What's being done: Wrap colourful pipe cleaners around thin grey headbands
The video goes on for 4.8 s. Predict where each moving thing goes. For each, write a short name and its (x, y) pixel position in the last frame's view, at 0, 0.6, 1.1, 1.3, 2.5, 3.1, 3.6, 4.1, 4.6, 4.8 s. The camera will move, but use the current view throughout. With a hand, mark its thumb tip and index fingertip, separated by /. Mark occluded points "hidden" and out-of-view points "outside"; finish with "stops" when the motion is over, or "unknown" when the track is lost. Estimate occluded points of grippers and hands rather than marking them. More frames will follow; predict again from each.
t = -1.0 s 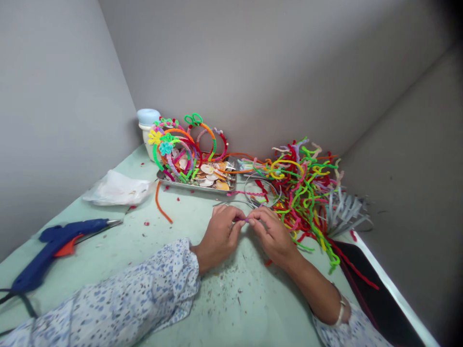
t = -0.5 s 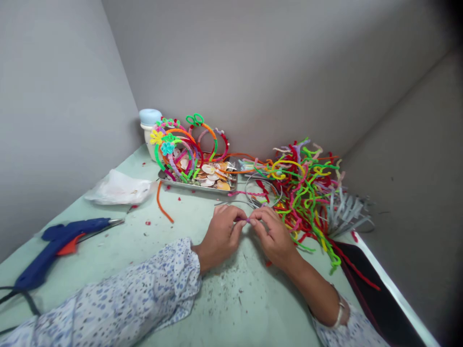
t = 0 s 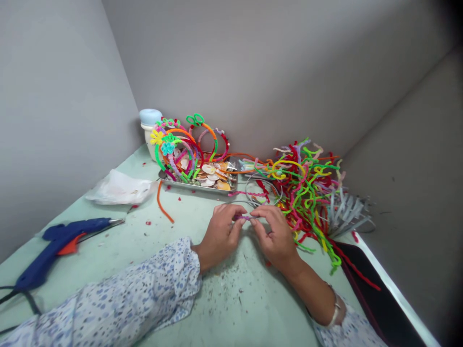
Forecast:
purple pipe cleaner: (247, 217) (247, 214) (243, 217) (244, 219) (246, 223) (251, 234) (252, 234) (267, 247) (273, 239) (273, 235)
left hand: (244, 220)/(247, 216) (241, 216)/(245, 216) (239, 216)/(244, 216) (239, 216)/(243, 216) (243, 220)/(247, 223) stops
right hand: (256, 220)/(253, 216) (250, 223)/(248, 219) (247, 228)/(247, 230) (249, 229)/(246, 234) (249, 228)/(247, 232) (264, 219)/(259, 212) (255, 227)/(251, 224) (256, 227)/(251, 226) (255, 226)/(252, 220) (254, 227)/(251, 220)

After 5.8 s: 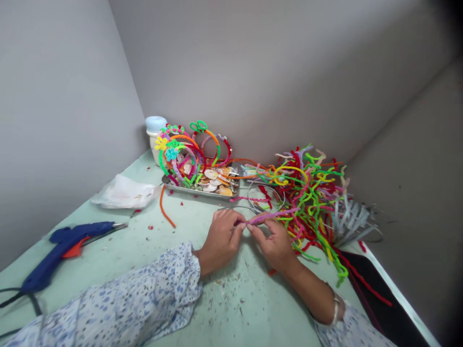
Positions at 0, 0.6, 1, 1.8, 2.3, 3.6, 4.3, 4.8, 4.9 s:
purple pipe cleaner: (265, 218) (264, 213) (260, 215) (257, 217) (253, 219) (248, 222) stops
right hand: (250, 225)/(249, 225) (254, 224)/(255, 229) (254, 222)/(255, 230) (254, 224)/(255, 233) (256, 225)/(257, 227) (254, 229)/(248, 221) (254, 229)/(249, 223) stops

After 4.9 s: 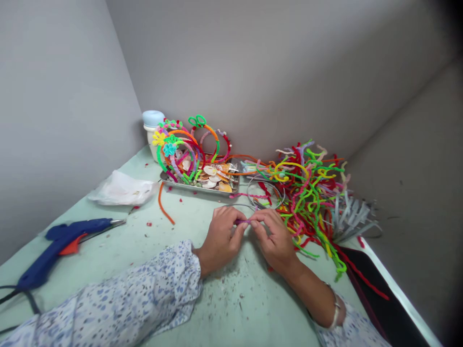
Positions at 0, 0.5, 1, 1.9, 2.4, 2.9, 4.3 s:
purple pipe cleaner: (248, 221) (248, 221) (249, 224) (248, 224) (247, 228) (250, 231) (267, 236)

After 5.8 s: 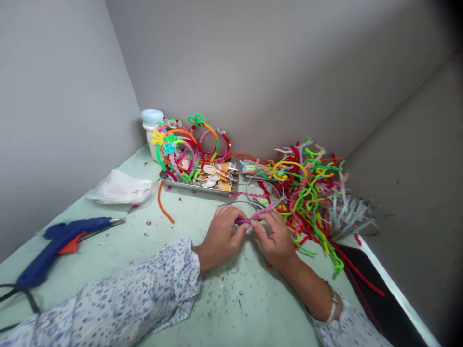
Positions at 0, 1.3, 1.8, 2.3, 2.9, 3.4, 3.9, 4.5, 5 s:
purple pipe cleaner: (259, 212) (258, 212) (258, 212) (256, 208) (255, 209) (252, 210) (250, 212) (247, 217) (247, 219)

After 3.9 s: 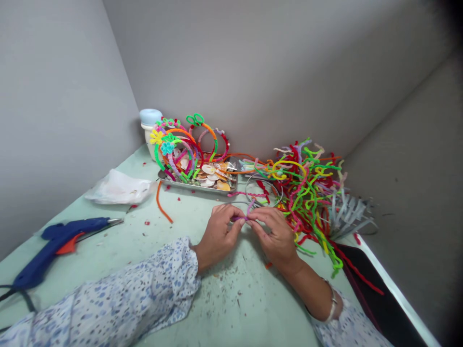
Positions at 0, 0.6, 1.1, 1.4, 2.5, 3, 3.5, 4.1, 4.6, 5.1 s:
purple pipe cleaner: (249, 211) (246, 217) (246, 219) (246, 219) (247, 218) (248, 221) (247, 222) (246, 218) (246, 219) (249, 234)
right hand: (251, 221)/(248, 217) (251, 220)/(248, 216) (252, 220)/(248, 219) (253, 220)/(250, 220) (256, 220)/(252, 218) (255, 220)/(251, 224) (262, 218)/(259, 215) (248, 222)/(245, 222) (248, 224)/(246, 227) (251, 226)/(247, 230)

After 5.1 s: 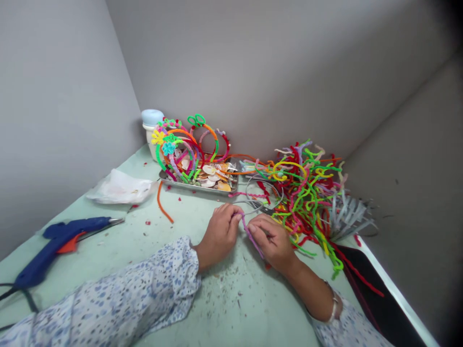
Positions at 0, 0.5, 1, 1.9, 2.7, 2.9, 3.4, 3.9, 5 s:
purple pipe cleaner: (250, 234) (247, 226) (250, 230) (258, 237) (259, 215) (257, 215) (257, 215) (257, 216) (253, 215)
thin grey headband: (250, 214) (251, 216) (251, 219) (251, 219) (251, 221) (251, 221) (251, 222) stops
left hand: (240, 215)/(244, 220) (243, 216)/(246, 220) (244, 218)/(249, 221) (244, 219)/(247, 223) (245, 220)/(247, 224) (245, 223)/(247, 225) (247, 225)/(246, 227) (246, 226)/(244, 229) (247, 227)/(242, 231)
right hand: (252, 227)/(248, 231) (256, 222)/(254, 215) (253, 224)/(250, 218) (253, 223)/(250, 218) (254, 222)/(251, 222) (255, 223)/(253, 223) (256, 221)/(256, 226) (255, 222)/(256, 227) (255, 223)/(252, 223)

